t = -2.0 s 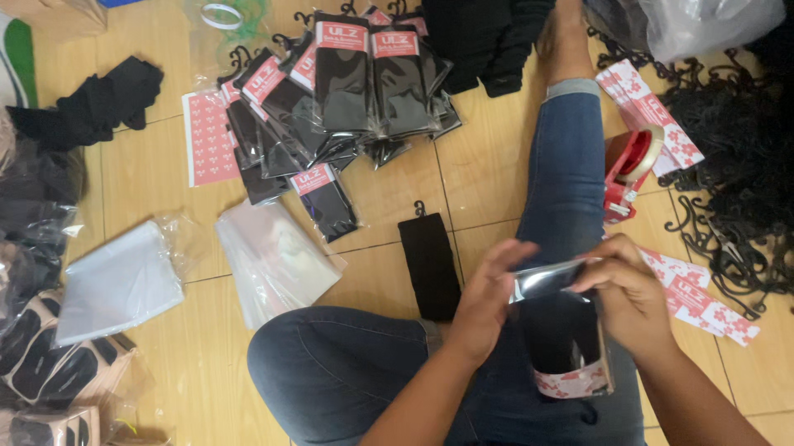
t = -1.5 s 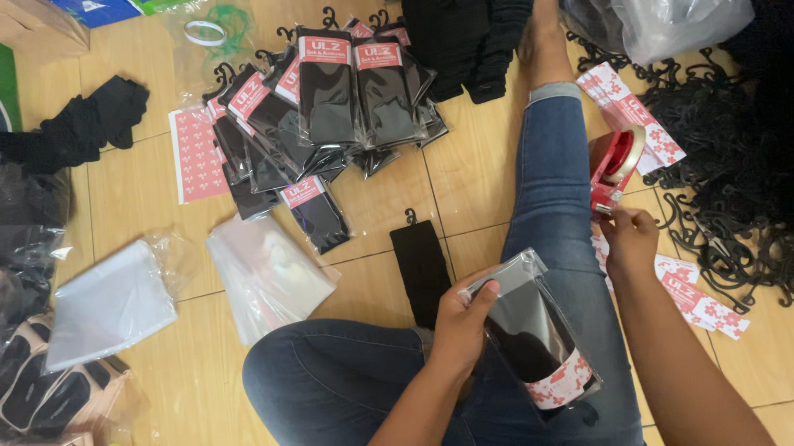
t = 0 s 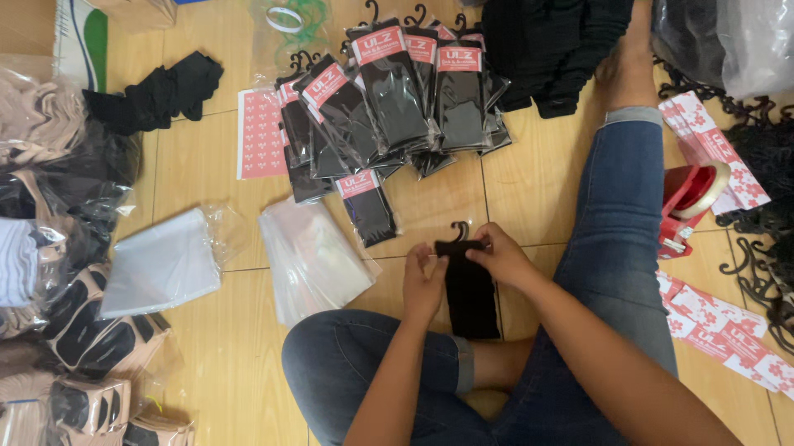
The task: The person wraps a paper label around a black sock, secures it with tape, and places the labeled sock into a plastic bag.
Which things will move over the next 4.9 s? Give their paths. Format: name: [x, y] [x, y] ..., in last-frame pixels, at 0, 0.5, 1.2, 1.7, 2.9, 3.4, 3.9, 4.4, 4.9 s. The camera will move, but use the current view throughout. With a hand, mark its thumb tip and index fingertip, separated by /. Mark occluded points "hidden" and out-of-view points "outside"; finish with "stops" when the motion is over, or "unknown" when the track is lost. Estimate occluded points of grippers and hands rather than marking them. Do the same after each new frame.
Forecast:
black sock with hook: [469, 285] [590, 379] [590, 383] [588, 382] [590, 384] [604, 383] [607, 382] [602, 360] [582, 335]
pink floral paper label: [742, 348] [742, 348] [719, 342] [706, 328] [596, 342] [613, 348] [621, 352] [614, 355] [593, 344]
left hand: [446, 257]/[425, 243] [605, 331]/[592, 277] [610, 346]/[589, 312] [604, 346]/[590, 315] [575, 332]/[565, 328] [576, 327]/[591, 304] [604, 353]/[605, 341] [599, 367]/[597, 361] [596, 380]/[588, 353]
right hand: [468, 253]/[476, 241] [596, 396]/[580, 374] [751, 354]/[752, 350] [728, 340]/[738, 337] [610, 355]/[653, 334] [628, 352]/[663, 319] [626, 357]/[672, 332] [679, 237]/[681, 243] [669, 270]/[646, 269]

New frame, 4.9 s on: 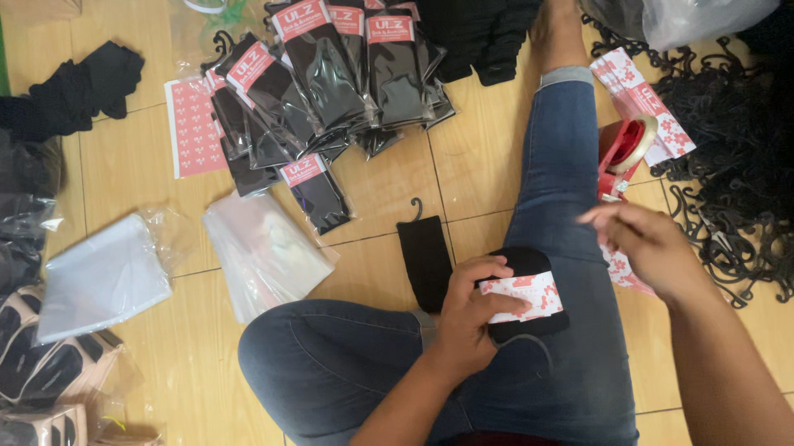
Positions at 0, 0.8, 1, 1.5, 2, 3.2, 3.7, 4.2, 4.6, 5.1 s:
black sock with hook: [524, 292] [615, 289] [610, 295] [607, 283] [584, 288] [540, 298] [515, 318] [528, 317] [520, 321] [501, 316]
pink floral paper label: [521, 297] [596, 249] [599, 251] [600, 252] [573, 257] [527, 278] [505, 297] [521, 296] [518, 305] [499, 297]
clear plastic bag: hidden hidden hidden hidden [266, 250] [330, 260] [408, 246] [454, 244] [473, 234] [478, 252]
left hand: [533, 332]/[525, 308] [279, 252]/[223, 258] [262, 266]/[251, 278] [228, 283]/[220, 289] [267, 290]/[224, 282] [296, 250]/[284, 235] [393, 241]/[379, 246] [449, 254]/[447, 243] [507, 285]/[503, 257] [490, 268]/[465, 240]
right hand: [603, 222]/[583, 223] [624, 239]/[614, 240] [619, 247]/[611, 252] [625, 253]/[625, 235] [593, 257]/[595, 216] [548, 283]/[541, 227] [522, 309]/[524, 258] [540, 302]/[546, 258] [535, 305]/[549, 262] [513, 323]/[525, 273]

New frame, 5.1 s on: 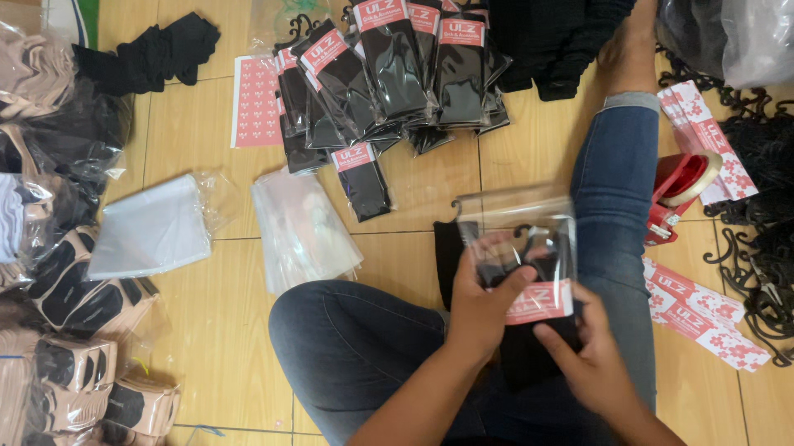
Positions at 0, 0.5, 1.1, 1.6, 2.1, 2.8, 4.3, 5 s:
black sock with hook: [533, 320] [524, 294] [530, 304] [550, 339] [536, 345] [518, 297] [554, 330] [398, 78]
pink floral paper label: [533, 301] [505, 250] [502, 257] [527, 280] [544, 313] [525, 341] [568, 372] [375, 27]
clear plastic bag: [519, 254] [499, 228] [516, 290] [545, 326] [536, 340] [516, 287] [552, 325] [398, 78]
left hand: [532, 270]/[509, 240] [522, 276]/[504, 254] [484, 265]/[514, 258] [531, 285]/[523, 265] [549, 312]/[538, 287] [509, 268]/[508, 252] [531, 270]/[536, 254] [397, 148]/[420, 117]
right hand: [542, 330]/[561, 283] [542, 333]/[557, 281] [547, 327]/[551, 336] [608, 301]/[616, 273] [555, 300]/[554, 242] [546, 420]/[541, 385] [646, 249]/[644, 265] [489, 230]/[490, 216]

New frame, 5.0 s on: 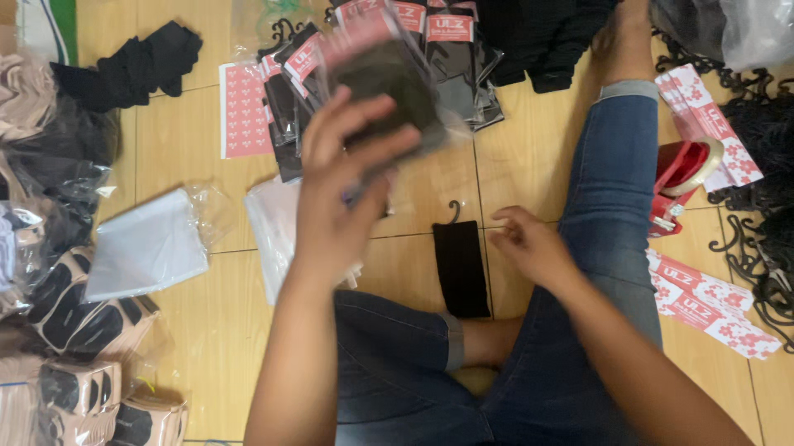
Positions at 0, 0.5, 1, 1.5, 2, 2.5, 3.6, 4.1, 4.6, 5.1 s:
black sock with hook: [387, 89] [334, 82] stops
black sock with hook: [460, 270] [464, 269] [579, 356] [561, 346] [567, 348] [579, 354] [592, 345] [585, 338] [584, 333] [566, 323]
pink floral paper label: [360, 37] [325, 38] stops
pink floral paper label: [707, 320] [707, 320] [707, 320] [695, 309] [658, 319] [589, 317] [603, 318] [605, 317] [599, 331] [570, 328]
clear plastic bag: [387, 89] [334, 82] stops
left hand: [389, 169]/[412, 137] [449, 246]/[423, 227] [592, 300]/[577, 254] [566, 303]/[552, 287] [579, 323]/[570, 291] [577, 311]/[576, 305] [572, 320]/[552, 284] [577, 329]/[582, 318] [586, 342]/[584, 338] [563, 333]/[572, 341]
right hand: [491, 236]/[491, 221] [463, 244]/[472, 230] [593, 388]/[582, 367] [708, 317]/[721, 313] [653, 320]/[647, 290] [615, 324]/[631, 287] [605, 325]/[655, 289] [693, 229]/[694, 226] [651, 244]/[644, 248] [605, 323]/[581, 275]

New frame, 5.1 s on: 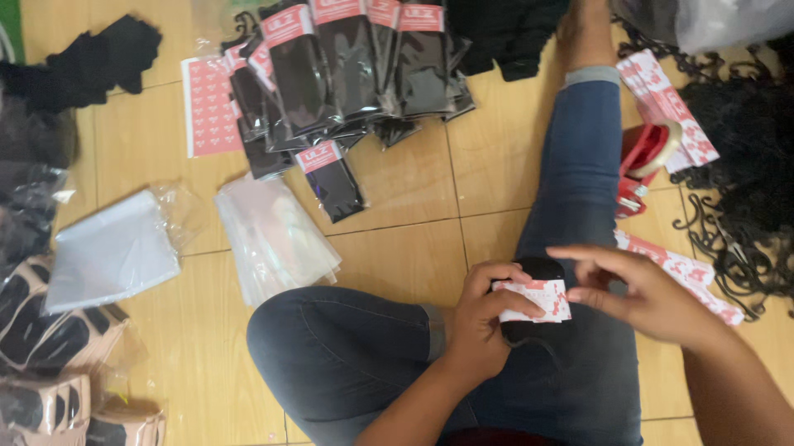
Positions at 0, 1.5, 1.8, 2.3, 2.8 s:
black sock with hook: [536, 301] [545, 339] [578, 322] [561, 328] [570, 307]
pink floral paper label: [533, 300] [533, 328] [573, 304] [554, 315] [565, 287]
clear plastic bag: hidden [401, 231] [412, 230] [429, 234] [455, 244]
left hand: [531, 308]/[540, 316] [375, 220]/[371, 224] [406, 225]/[389, 220] [404, 215]/[405, 231] [436, 229]/[419, 224]
right hand: [572, 299]/[548, 253] [554, 339]/[549, 288] [594, 315]/[604, 261] [573, 312]/[575, 278] [587, 293]/[609, 245]

